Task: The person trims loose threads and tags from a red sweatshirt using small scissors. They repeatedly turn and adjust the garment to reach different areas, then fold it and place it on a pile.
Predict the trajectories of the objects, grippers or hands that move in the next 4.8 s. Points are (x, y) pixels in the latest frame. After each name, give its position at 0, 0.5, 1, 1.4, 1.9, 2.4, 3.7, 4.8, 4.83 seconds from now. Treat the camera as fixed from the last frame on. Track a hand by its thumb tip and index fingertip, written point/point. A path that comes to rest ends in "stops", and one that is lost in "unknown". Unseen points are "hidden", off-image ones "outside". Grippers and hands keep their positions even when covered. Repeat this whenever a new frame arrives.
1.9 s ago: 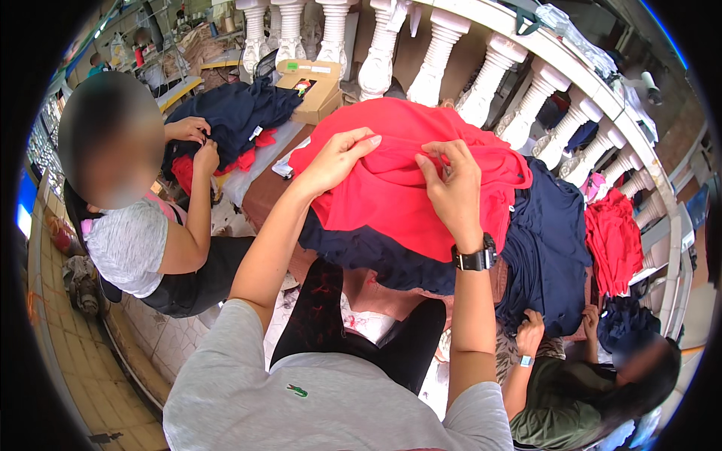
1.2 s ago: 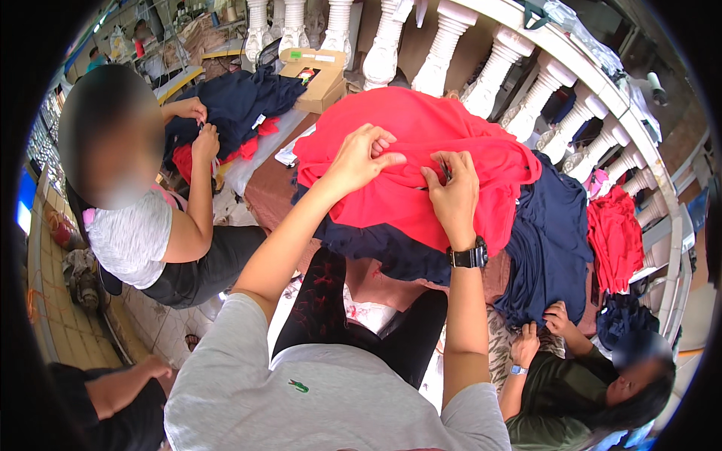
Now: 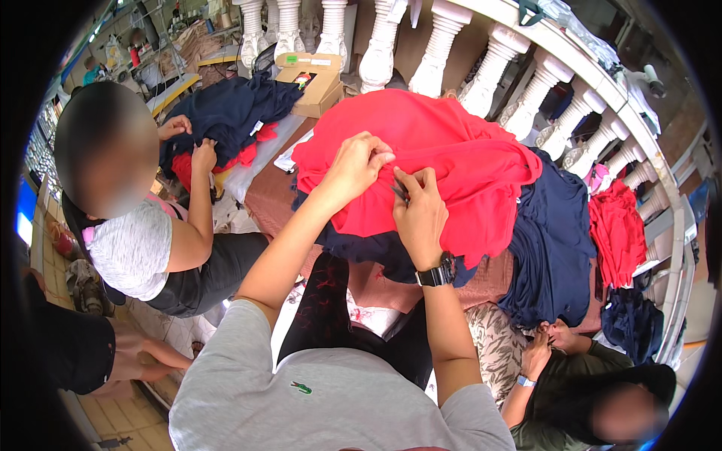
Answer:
small black thread scissors: (400, 193) (402, 194) (395, 168) (398, 164) (399, 164) (384, 183) (411, 188) hidden hidden
left hand: (386, 159)/(383, 153) (377, 140)/(379, 149) (374, 151)/(369, 151) (368, 160)/(362, 157) (366, 158)/(366, 161) (369, 164)/(374, 166) (374, 166)/(376, 152) (404, 178)/(402, 184) (405, 178)/(402, 185)
right hand: (404, 198)/(399, 173) (402, 200)/(400, 172) (391, 161)/(391, 152) (392, 161)/(391, 152) (392, 160)/(395, 156) (393, 180)/(377, 199) (396, 181)/(399, 164) (417, 184)/(412, 206) (417, 184)/(411, 205)

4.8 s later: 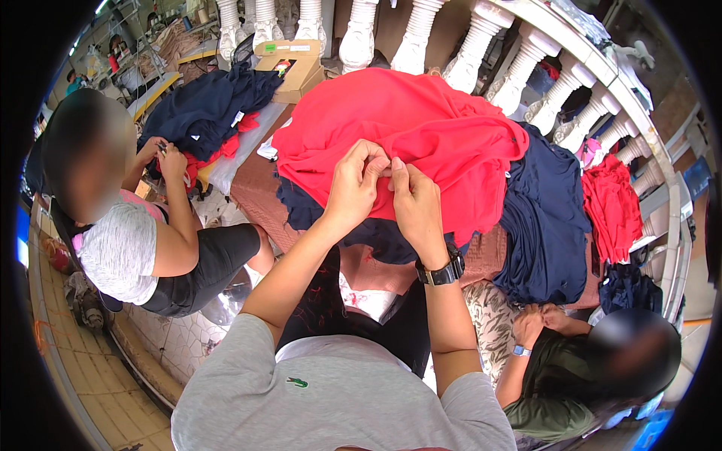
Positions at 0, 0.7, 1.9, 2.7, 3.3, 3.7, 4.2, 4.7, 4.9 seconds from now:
small black thread scissors: hidden (416, 173) (443, 206) (451, 200) (447, 204) (453, 206) (465, 206) (462, 215) (449, 220)
left hand: (386, 156)/(383, 163) (364, 193)/(350, 191) (411, 186)/(412, 181) (416, 181)/(418, 175) (416, 177)/(413, 178) (410, 187)/(416, 175) (414, 185)/(425, 180) (425, 182)/(424, 183) (426, 180)/(428, 182)
right hand: (398, 161)/(395, 183) (393, 162)/(396, 176) (422, 192)/(434, 182) (430, 184)/(444, 173) (427, 192)/(450, 185) (431, 194)/(450, 190) (442, 192)/(445, 192) (436, 196)/(449, 196) (434, 200)/(444, 198)

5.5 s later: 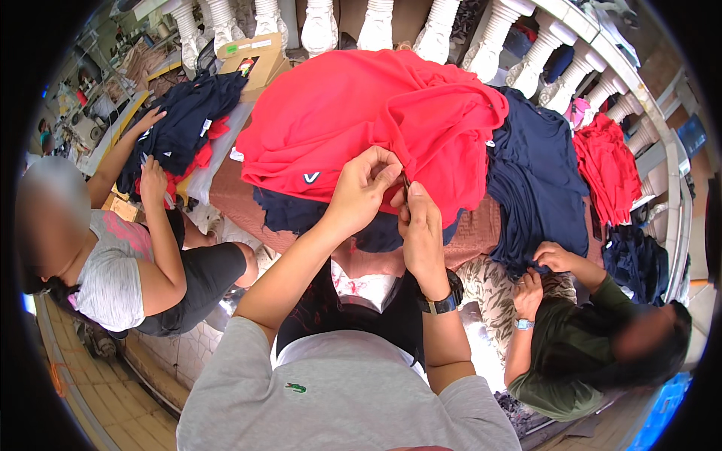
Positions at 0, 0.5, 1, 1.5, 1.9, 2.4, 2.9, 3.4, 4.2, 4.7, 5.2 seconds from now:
red sweatshirt: (375, 124) (375, 126) (376, 126) (370, 130) (368, 132) (368, 127) (364, 127) (355, 121) (377, 115) stops
small black thread scissors: (405, 188) (408, 207) (410, 205) (436, 189) (444, 185) (423, 198) (429, 181) (414, 199) (459, 150) (437, 166) (414, 182)
left hand: (398, 164)/(398, 169) (403, 173)/(401, 175) (397, 173)/(396, 175) (363, 239)/(357, 220) (387, 210)/(372, 182) (383, 183)/(389, 148) (380, 175)/(375, 159) (388, 181)/(391, 167) (414, 129)/(411, 131) (402, 133)/(405, 140) (407, 153)/(406, 155)
right hand: (415, 186)/(396, 205) (413, 176)/(400, 198) (412, 178)/(403, 199) (403, 187)/(414, 167) (409, 180)/(420, 165) (396, 181)/(401, 164) (406, 166)/(398, 172) (388, 182)/(394, 179) (442, 126)/(443, 117) (438, 160)/(423, 165) (424, 158)/(409, 190)

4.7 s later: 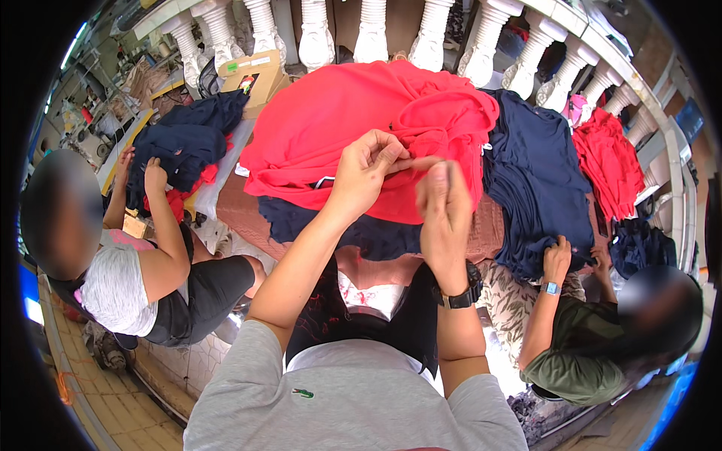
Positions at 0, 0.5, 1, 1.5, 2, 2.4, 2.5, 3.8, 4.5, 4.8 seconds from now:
red sweatshirt: (372, 127) (372, 130) (370, 136) (372, 137) (371, 132) (368, 137) (366, 136) (354, 126) (362, 122) (363, 122)
small black thread scissors: (434, 171) (412, 188) (438, 208) (457, 194) (468, 186) (437, 162) (424, 153) (414, 135) (401, 166) (401, 168)
left hand: (398, 141)/(401, 148) (403, 161)/(403, 163) (368, 179)/(368, 176) (371, 209)/(370, 202) (390, 182)/(389, 140) (357, 158)/(362, 99) (326, 136)/(326, 91) (371, 150)/(363, 140) (367, 136)/(368, 139) (366, 137)/(367, 140)
right hand: (433, 165)/(418, 172) (420, 164)/(408, 196) (441, 176)/(428, 198) (428, 186)/(447, 172) (418, 172)/(447, 159) (406, 154)/(410, 128) (390, 146)/(395, 133) (390, 133)/(385, 136) (381, 153)/(383, 144) (381, 154)/(384, 143)

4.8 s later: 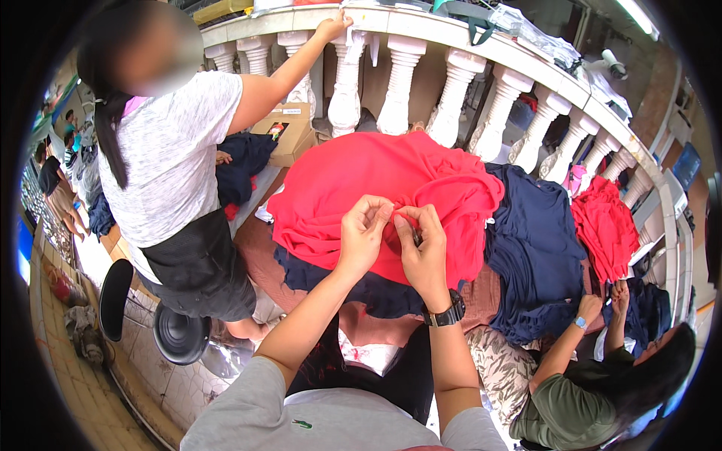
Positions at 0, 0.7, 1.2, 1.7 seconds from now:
small black thread scissors: (415, 236) (412, 235) (437, 223) (430, 231)
right hand: (399, 222)/(403, 213) (397, 222)/(401, 216) (419, 208)/(413, 209) (411, 216)/(406, 214)

